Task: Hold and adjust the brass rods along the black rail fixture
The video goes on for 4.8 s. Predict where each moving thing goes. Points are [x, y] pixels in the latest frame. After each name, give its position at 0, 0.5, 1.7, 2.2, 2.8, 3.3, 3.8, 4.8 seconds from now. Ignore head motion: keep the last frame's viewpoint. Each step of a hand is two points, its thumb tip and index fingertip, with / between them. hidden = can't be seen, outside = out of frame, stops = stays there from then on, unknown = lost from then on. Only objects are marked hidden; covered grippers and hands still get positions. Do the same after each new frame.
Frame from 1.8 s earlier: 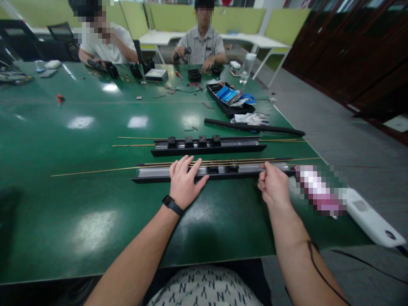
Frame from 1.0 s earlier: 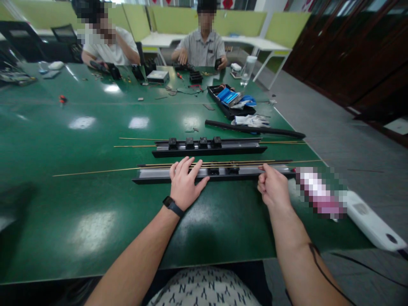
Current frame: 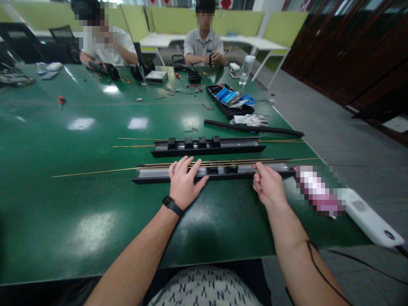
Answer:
thin brass rod: [222, 164] [218, 163] [214, 164] [211, 164] [209, 164] [208, 164] stops
right hand: [256, 160]/[254, 166] [251, 162]/[249, 168] [250, 162]/[247, 167] stops

